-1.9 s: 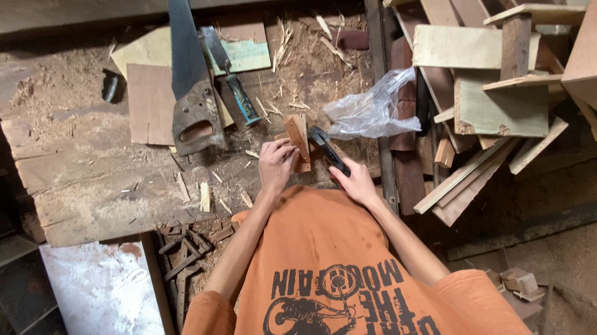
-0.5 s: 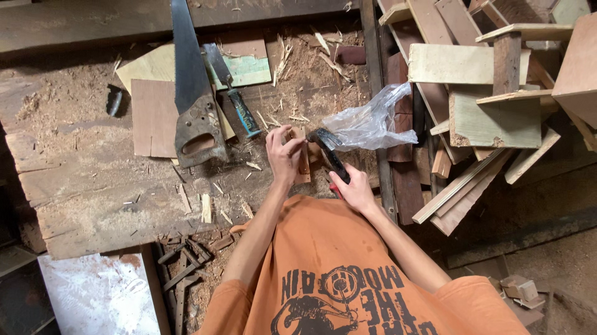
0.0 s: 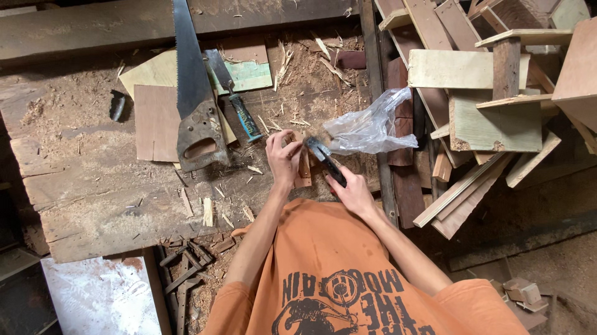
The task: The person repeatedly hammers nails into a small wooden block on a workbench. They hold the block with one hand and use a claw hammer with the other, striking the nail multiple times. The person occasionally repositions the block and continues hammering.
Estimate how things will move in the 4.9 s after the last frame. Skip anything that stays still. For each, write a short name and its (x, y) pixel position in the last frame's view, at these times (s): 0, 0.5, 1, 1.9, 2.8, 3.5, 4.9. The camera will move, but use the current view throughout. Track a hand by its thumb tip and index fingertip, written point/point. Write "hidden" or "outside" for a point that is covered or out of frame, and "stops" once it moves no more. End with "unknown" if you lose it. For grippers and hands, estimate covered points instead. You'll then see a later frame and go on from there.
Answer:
left hand: (301, 148)/(301, 145) (303, 147)/(301, 146) (302, 149)/(300, 147) (303, 166)/(288, 140) (301, 165)/(285, 140) (304, 147)/(297, 131) (301, 160)/(290, 131)

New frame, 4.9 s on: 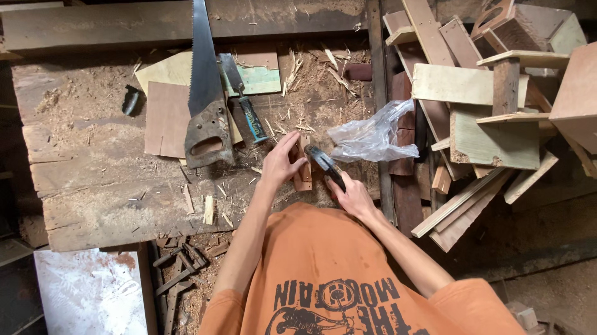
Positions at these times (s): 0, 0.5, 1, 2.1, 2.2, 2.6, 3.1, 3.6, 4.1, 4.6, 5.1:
black claw hammer: (330, 170) (334, 167) (330, 168) (325, 172) (325, 170) (329, 170) (340, 178) (339, 176) (345, 172) (339, 174) (339, 172)
left hand: (306, 161)/(298, 133) (305, 163)/(297, 134) (306, 161)/(297, 134) (305, 163)/(297, 135) (305, 163)/(296, 134) (304, 163)/(295, 134) (309, 152)/(300, 141) (292, 161)/(282, 141) (291, 184)/(276, 152) stops
right hand: (333, 183)/(335, 176) (331, 181)/(332, 172) (333, 183)/(335, 179) (327, 184)/(335, 180) (329, 185)/(333, 178) (331, 184)/(334, 173) (341, 193)/(340, 197) (341, 191)/(340, 194) (346, 185)/(345, 187) (339, 187)/(341, 188) (338, 185)/(340, 187)

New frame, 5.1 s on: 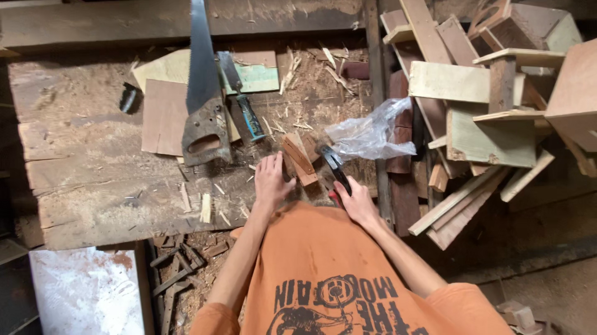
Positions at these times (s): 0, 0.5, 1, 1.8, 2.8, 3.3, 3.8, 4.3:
black claw hammer: (339, 172) (341, 169) (340, 172) (336, 184) (337, 183) (342, 180) (342, 184) (341, 186)
left hand: (293, 181)/(279, 152) (293, 180)/(279, 152) (281, 183)/(282, 151) (296, 182)/(285, 151) (295, 189)/(282, 164) stops

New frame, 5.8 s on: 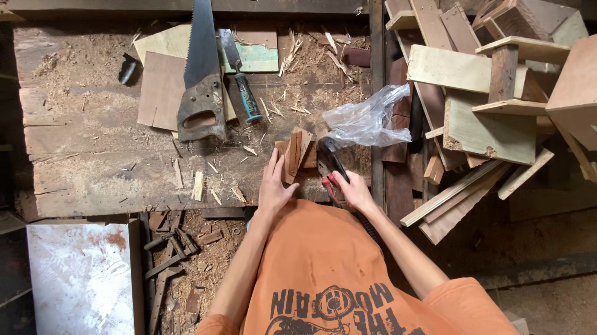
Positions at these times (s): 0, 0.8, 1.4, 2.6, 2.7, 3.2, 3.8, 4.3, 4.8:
black claw hammer: (338, 167) (338, 169) (340, 179) (336, 177) (335, 179) (336, 179) (339, 165) (343, 158) (342, 160)
left hand: (297, 187)/(281, 155) (295, 190)/(282, 155) (305, 185)/(286, 144) (305, 182)/(289, 145) (306, 182)/(290, 145) (306, 183)/(290, 146) (306, 182)/(290, 145) (308, 172)/(288, 141) (314, 149)/(311, 146)
right hand: (336, 174)/(335, 181) (337, 177)/(337, 185) (337, 189)/(344, 191) (335, 189)/(336, 186) (334, 190)/(337, 187) (334, 188)/(338, 189) (335, 174)/(338, 176) (340, 168)/(342, 171) (339, 169)/(346, 179)

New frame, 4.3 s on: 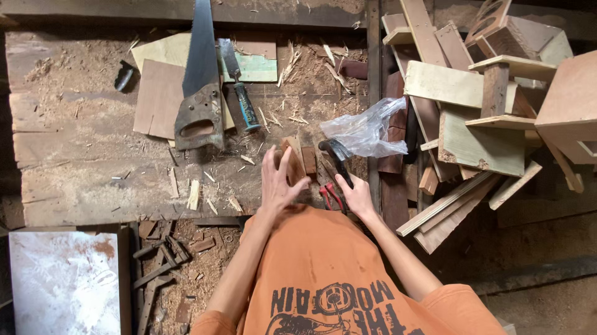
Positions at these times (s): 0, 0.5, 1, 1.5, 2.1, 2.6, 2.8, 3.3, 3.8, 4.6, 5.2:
black claw hammer: (340, 167) (339, 168) (340, 172) (339, 196) (346, 196) (347, 196) (346, 197) (345, 196) (345, 194) (343, 193) (340, 191)
left hand: (306, 180)/(286, 150) (312, 158)/(308, 154) (311, 157)/(306, 139) (309, 182)/(287, 144) (308, 178)/(289, 144) (265, 183)/(281, 145) (270, 178)/(279, 141) (283, 184)/(277, 140) (272, 180)/(283, 141) (281, 175)/(280, 144) (279, 176)/(280, 145)
right hand: (337, 176)/(340, 180) (337, 178)/(343, 187) (337, 183)/(341, 186) (339, 204)/(347, 204) (338, 201)/(352, 195) (343, 201)/(357, 194) (342, 202)/(355, 194) (343, 202)/(357, 195) (343, 200)/(357, 193) (341, 200)/(352, 192) (341, 198)/(352, 193)

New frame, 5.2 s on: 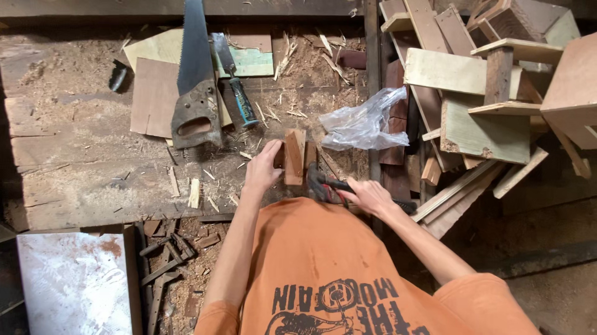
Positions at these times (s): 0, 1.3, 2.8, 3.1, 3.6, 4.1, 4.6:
left hand: (280, 172)/(280, 141) (276, 172)/(283, 141) (301, 169)/(280, 138) stops
right hand: (343, 193)/(355, 188) (343, 196)/(354, 191) (336, 199)/(346, 197) (344, 191)/(348, 194) (335, 193)/(337, 192) (335, 199)/(335, 198) (343, 189)/(347, 194)

